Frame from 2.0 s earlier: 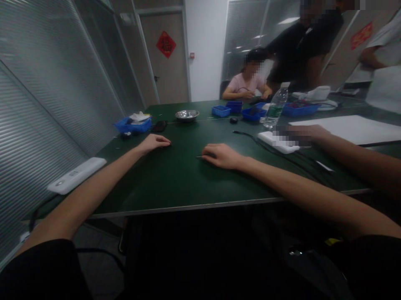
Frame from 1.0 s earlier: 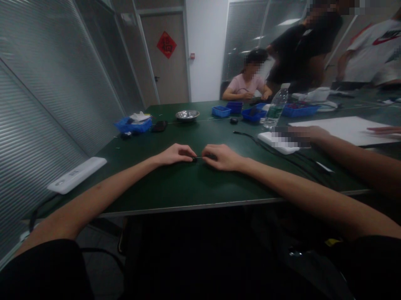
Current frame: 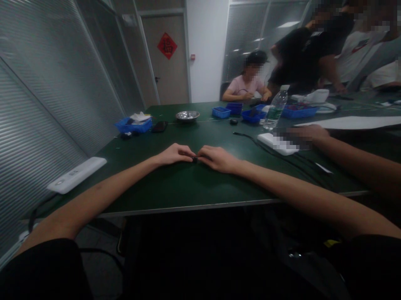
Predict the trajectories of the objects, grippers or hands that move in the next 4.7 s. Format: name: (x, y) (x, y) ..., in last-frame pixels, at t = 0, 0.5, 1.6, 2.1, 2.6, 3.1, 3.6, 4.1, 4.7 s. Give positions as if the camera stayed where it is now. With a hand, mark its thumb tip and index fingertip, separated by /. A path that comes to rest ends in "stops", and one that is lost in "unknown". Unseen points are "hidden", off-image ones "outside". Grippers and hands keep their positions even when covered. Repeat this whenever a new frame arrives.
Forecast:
small black plastic part: (194, 160) (193, 159) hidden (170, 143) (194, 157) (195, 159) (195, 159) (198, 159) (199, 159)
left hand: (192, 162)/(196, 158) (191, 160)/(195, 158) (144, 140)/(144, 140) (169, 145)/(169, 143) (191, 160)/(195, 155) (192, 160)/(195, 157) (193, 159)/(196, 157) (196, 160)/(199, 158) (196, 159)/(198, 156)

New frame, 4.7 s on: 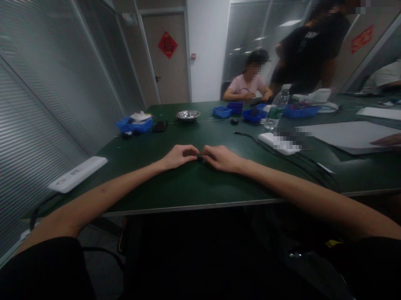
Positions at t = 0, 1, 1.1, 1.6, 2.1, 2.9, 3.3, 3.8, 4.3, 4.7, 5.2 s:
small black plastic part: (200, 158) (199, 158) (198, 157) (169, 140) (143, 137) (197, 156) (197, 156) (197, 158) (198, 159) (200, 158) (186, 149)
left hand: (197, 159)/(199, 156) (198, 160)/(201, 155) (197, 160)/(200, 156) (168, 142)/(168, 139) (143, 139)/(143, 138) (196, 158)/(199, 156) (194, 158)/(197, 156) (195, 159)/(200, 157) (197, 161)/(200, 160) (197, 163)/(202, 154) (184, 149)/(186, 147)

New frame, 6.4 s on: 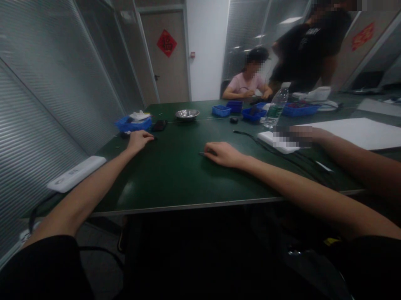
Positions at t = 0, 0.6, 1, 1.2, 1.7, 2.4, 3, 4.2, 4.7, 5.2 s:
small black plastic part: (154, 138) (193, 155) (196, 157) (196, 157) (189, 151) (145, 138) (175, 144) (196, 156) (196, 157) (190, 154)
left hand: (154, 139)/(155, 138) (191, 156)/(194, 153) (193, 157)/(197, 155) (194, 159)/(198, 156) (188, 153)/(189, 151) (145, 139)/(145, 140) (174, 146)/(174, 144) (193, 158)/(197, 156) (194, 159)/(197, 157) (189, 156)/(192, 153)
right hand: (206, 156)/(207, 154) (205, 159)/(203, 156) (203, 160)/(200, 157) (202, 160)/(199, 157) (206, 157)/(205, 154) (206, 157)/(205, 155) (206, 157)/(205, 155) (201, 160)/(199, 157) (200, 160)/(197, 157) (206, 154)/(205, 153)

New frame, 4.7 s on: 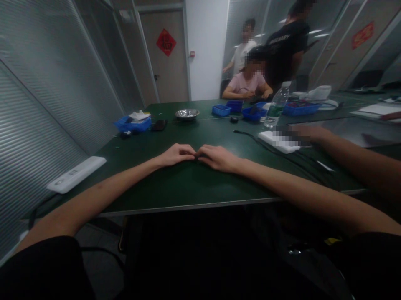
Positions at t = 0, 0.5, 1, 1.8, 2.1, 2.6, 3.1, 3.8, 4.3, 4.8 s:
small black plastic part: (196, 157) (190, 154) (164, 140) (150, 138) (151, 138) (151, 137) (151, 139) (152, 138) (180, 147) (195, 155)
left hand: (194, 159)/(197, 158) (189, 156)/(192, 153) (162, 142)/(163, 140) (150, 139)/(152, 137) (150, 139)/(152, 136) (150, 139)/(150, 135) (151, 139)/(151, 137) (151, 139)/(151, 138) (179, 149)/(180, 146) (194, 156)/(197, 153)
right hand: (200, 160)/(197, 157) (206, 154)/(206, 152) (206, 155)/(207, 153) (206, 155)/(206, 154) stops

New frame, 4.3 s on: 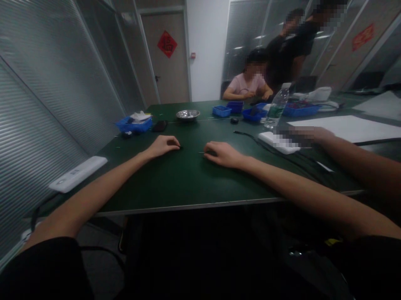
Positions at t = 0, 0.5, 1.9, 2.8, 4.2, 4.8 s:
small black plastic part: (181, 148) (196, 155) (196, 158) (197, 157) (186, 148) (150, 137)
left hand: (179, 149)/(181, 146) (194, 156)/(197, 154) (194, 158)/(196, 157) (196, 161)/(199, 155) (185, 149)/(185, 146) (150, 137)/(148, 138)

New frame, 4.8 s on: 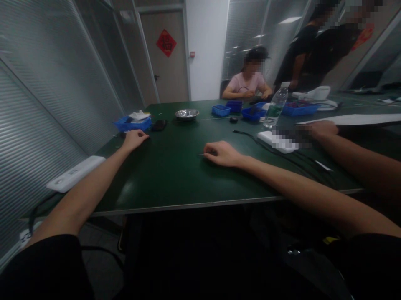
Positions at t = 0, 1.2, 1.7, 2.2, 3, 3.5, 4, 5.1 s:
small black plastic part: (148, 137) (154, 139) (195, 155) (194, 155) (196, 155) (196, 156) (172, 142) hidden
left hand: (149, 137)/(147, 138) (156, 139)/(155, 138) (193, 155)/(198, 154) (193, 156)/(196, 154) (193, 156)/(197, 154) (193, 158)/(197, 156) (171, 144)/(172, 141) (149, 140)/(146, 138)

